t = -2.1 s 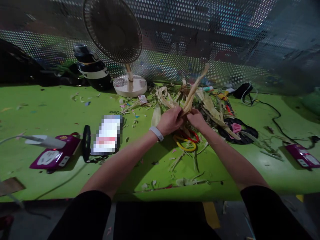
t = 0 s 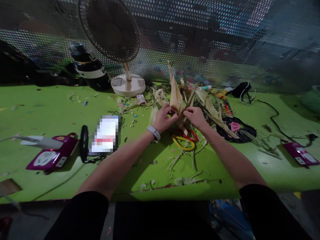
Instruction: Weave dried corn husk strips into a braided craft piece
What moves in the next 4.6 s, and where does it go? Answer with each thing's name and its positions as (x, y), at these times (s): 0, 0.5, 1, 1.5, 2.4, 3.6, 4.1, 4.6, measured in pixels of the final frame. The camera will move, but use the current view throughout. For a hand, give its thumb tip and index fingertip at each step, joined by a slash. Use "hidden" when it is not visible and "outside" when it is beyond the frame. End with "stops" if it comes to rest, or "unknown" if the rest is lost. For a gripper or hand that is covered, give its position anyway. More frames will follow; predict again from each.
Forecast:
dried corn husk bunch with stem: (182, 113) (181, 111) (183, 113) (178, 115) (178, 110) (176, 126) (189, 70) (175, 103)
long tan corn husk leaf: (175, 95) (175, 95) (165, 95) (173, 96) (178, 98) (171, 121) (193, 100) (169, 118)
left hand: (175, 114)/(176, 116) (176, 114)/(175, 116) (176, 110)/(172, 113) (173, 113)/(177, 112) (179, 116)/(176, 108) (180, 120)/(181, 118) (182, 82)/(179, 77) (170, 115)/(167, 116)
right hand: (183, 112)/(184, 116) (180, 114)/(180, 113) (189, 110)/(190, 110) (183, 114)/(178, 112) (179, 109)/(180, 113) (172, 121)/(175, 122) (190, 99)/(188, 101) (166, 119)/(169, 121)

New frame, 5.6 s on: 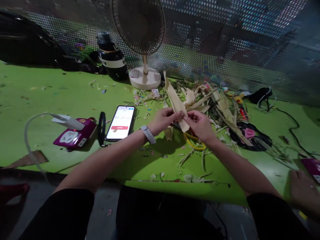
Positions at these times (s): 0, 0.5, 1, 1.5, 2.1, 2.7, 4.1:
red and yellow scissors: (194, 141) (194, 141) (194, 141) (189, 134) (200, 127) (193, 118) (190, 117)
long tan corn husk leaf: (177, 104) (173, 103) (172, 106) (151, 102) (142, 100) (143, 103) (153, 105)
left hand: (183, 111)/(178, 117) (173, 104)/(171, 110) (181, 122)/(181, 119) (167, 102)/(164, 101) (156, 95)/(154, 95) (163, 98)/(151, 99) (171, 105)/(166, 103)
right hand: (181, 118)/(184, 117) (176, 127)/(178, 130) (179, 130)/(183, 132) (193, 139)/(193, 133) (208, 131)/(209, 128) (188, 125)/(195, 119) (186, 119)/(194, 121)

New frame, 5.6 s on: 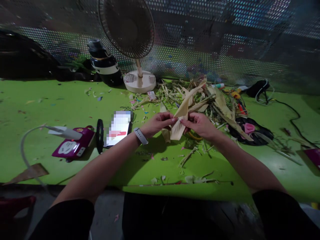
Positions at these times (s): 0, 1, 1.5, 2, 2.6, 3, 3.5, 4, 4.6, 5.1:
long tan corn husk leaf: (182, 113) (182, 117) (185, 114) (183, 115) (200, 98) (223, 89) (183, 118) (183, 128) (186, 136) (186, 136)
pale green corn husk leaf: (165, 130) (165, 130) (165, 130) (165, 130) (165, 130) (165, 130) (165, 130) (163, 119) (177, 112) (177, 115)
narrow tan corn husk strip: hidden hidden hidden hidden (151, 99) (121, 83) (179, 127) hidden hidden hidden
left hand: (178, 121)/(174, 123) (177, 125)/(175, 128) (175, 125)/(174, 129) (176, 125)/(172, 128) (150, 100)/(148, 104) (136, 85)/(134, 94) (184, 127)/(179, 127) (164, 116)/(159, 118) (178, 121)/(175, 125) (176, 127)/(175, 128)
right hand: (178, 123)/(180, 123) (180, 126)/(182, 130) (182, 125)/(182, 127) (181, 125)/(183, 128) (204, 104)/(205, 107) (215, 92)/(219, 97) (179, 120)/(182, 118) (182, 123)/(186, 122) (177, 123)/(178, 124) (176, 129)/(179, 129)

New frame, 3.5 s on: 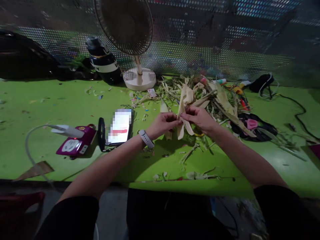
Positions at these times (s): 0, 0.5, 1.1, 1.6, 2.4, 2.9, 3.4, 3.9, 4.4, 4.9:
long tan corn husk leaf: (183, 115) (183, 125) (187, 132) stops
pale green corn husk leaf: (165, 111) (164, 116) (178, 109) (177, 111) (179, 106) (178, 111) (131, 80) (178, 105) (165, 101) (164, 101)
left hand: (185, 123)/(180, 123) (165, 113)/(160, 115) (178, 118)/(176, 121) (177, 123)/(176, 125) (175, 121)/(172, 125) (160, 108)/(159, 111) (147, 93)/(147, 97) (178, 111)/(178, 113) (173, 105)/(171, 107) (174, 108)/(173, 109)
right hand: (180, 116)/(183, 115) (182, 120)/(187, 119) (177, 120)/(179, 120) (177, 125)/(179, 125) (180, 121)/(181, 124) (195, 106)/(195, 109) (216, 93)/(220, 95) (178, 117)/(183, 115) (179, 115)/(182, 117) (179, 113)/(181, 117)

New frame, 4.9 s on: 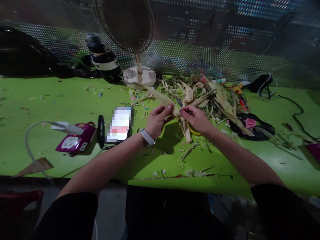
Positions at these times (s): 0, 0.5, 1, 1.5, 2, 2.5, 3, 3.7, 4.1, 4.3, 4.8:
red and yellow scissors: (194, 129) (194, 129) (192, 119) (200, 102) (206, 97) (196, 110) (192, 111) (191, 113) (197, 106) (198, 107) (198, 110)
pale green corn husk leaf: (164, 99) (181, 116) (178, 110) (170, 101) (166, 98) (163, 91) (167, 97) (166, 99) (163, 95) hidden hidden
left hand: (174, 106)/(172, 107) (184, 119)/(182, 119) (178, 109)/(175, 114) (172, 102)/(170, 107) (168, 98)/(168, 105) (164, 95)/(163, 100) (169, 99)/(167, 104) (168, 100)/(168, 105) (168, 100)/(168, 97) (171, 106)/(172, 104) (166, 121)/(167, 120)
right hand: (179, 112)/(180, 116) (183, 116)/(181, 119) (196, 127)/(199, 124) (200, 108)/(208, 103) (203, 102)/(214, 95) (194, 118)/(193, 119) (188, 121)/(193, 121) (187, 119)/(193, 121) (193, 110)/(201, 111) (195, 111)/(202, 111) (186, 121)/(187, 122)

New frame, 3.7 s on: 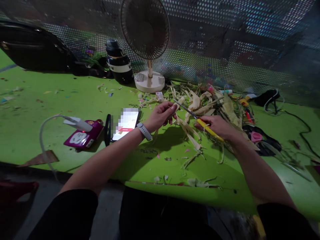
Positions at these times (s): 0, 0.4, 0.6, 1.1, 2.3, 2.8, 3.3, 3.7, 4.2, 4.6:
red and yellow scissors: (199, 121) (205, 114) (205, 115) (205, 119) stops
long tan corn husk leaf: (190, 133) (190, 133) (190, 133) (191, 133) (206, 93) (181, 93) (171, 113) (169, 119) (176, 117) (183, 124)
pale green corn husk leaf: (177, 105) (175, 101) hidden hidden (164, 122) stops
narrow tan corn husk strip: hidden hidden hidden hidden hidden hidden hidden (177, 126) (183, 130) (183, 130)
left hand: (177, 106)/(176, 111) (178, 107)/(178, 103) (180, 112)/(181, 110) (173, 126)/(174, 125) (162, 146)/(169, 144) (162, 142)/(169, 140) (168, 125)/(168, 126) (173, 120)/(173, 121) (176, 121)/(175, 128) (182, 137)/(175, 141)
right hand: (193, 126)/(199, 129) (199, 117)/(207, 120) (201, 119)/(208, 119) (191, 128)/(192, 129) (205, 114)/(203, 112) (186, 100)/(187, 100) (175, 122)/(177, 122) (175, 125)/(178, 125) (178, 122)/(178, 121) (188, 111)/(190, 119)

